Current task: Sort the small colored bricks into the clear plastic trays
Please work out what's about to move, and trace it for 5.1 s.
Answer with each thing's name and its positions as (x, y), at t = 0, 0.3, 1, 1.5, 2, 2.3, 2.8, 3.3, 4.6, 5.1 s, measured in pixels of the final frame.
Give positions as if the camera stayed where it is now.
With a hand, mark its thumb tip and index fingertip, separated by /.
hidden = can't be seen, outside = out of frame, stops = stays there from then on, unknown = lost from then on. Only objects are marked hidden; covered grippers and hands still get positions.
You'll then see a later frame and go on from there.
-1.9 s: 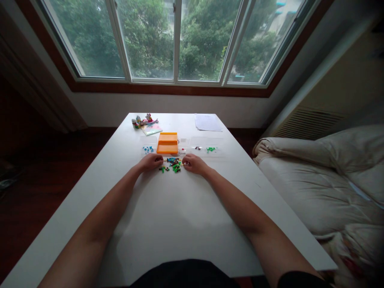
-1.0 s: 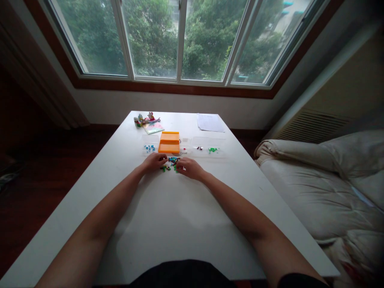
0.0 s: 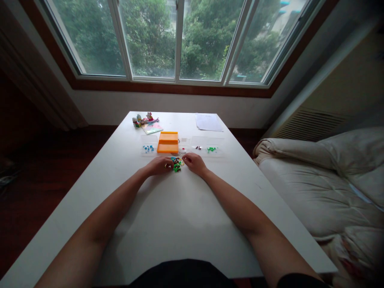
small blue brick: (172, 163) (159, 150) (151, 148) hidden hidden hidden hidden hidden hidden hidden
left hand: (172, 169)/(173, 170) (159, 151)/(159, 151) (151, 149)/(152, 149) (157, 152)/(157, 152) stops
right hand: (184, 159)/(183, 160) (183, 160)/(182, 161) (170, 176)/(165, 171) (168, 175)/(165, 170) (167, 176)/(163, 172) (172, 173)/(170, 173) (182, 170)/(179, 170) (179, 171)/(178, 171) (171, 173)/(169, 173) (172, 171)/(171, 172)

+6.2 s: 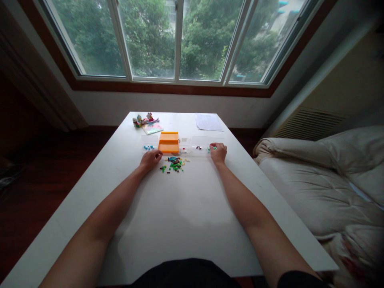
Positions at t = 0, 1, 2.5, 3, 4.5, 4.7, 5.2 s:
small blue brick: hidden hidden (170, 158) (168, 157) (148, 148) stops
left hand: (161, 156)/(162, 156) (163, 157)/(164, 158) (169, 161)/(170, 159) (168, 160)/(169, 160) (149, 149)/(149, 148) stops

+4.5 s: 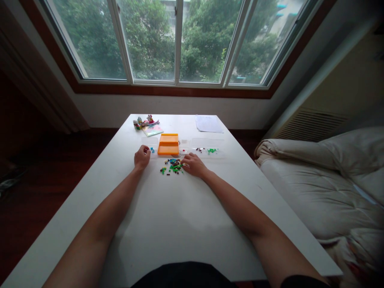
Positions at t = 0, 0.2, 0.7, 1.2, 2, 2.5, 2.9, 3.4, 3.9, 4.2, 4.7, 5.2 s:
small green brick: hidden hidden (183, 165) (183, 163) (209, 150) (215, 148) hidden hidden hidden hidden hidden hidden
left hand: (149, 151)/(149, 150) (149, 150)/(148, 149) (149, 150)/(149, 149) (150, 151)/(151, 149) (151, 151)/(152, 149) (152, 152)/(153, 150) (152, 152)/(154, 150) (154, 153)/(155, 151) stops
right hand: (184, 166)/(182, 166) (185, 167)/(182, 166) (185, 166)/(184, 166) (184, 165)/(184, 166) (206, 148)/(205, 148) (217, 147)/(215, 148) (207, 148)/(205, 149) (182, 165)/(178, 162) (181, 164)/(179, 164) (182, 163)/(180, 163) (180, 166)/(179, 165) (185, 159)/(184, 160)

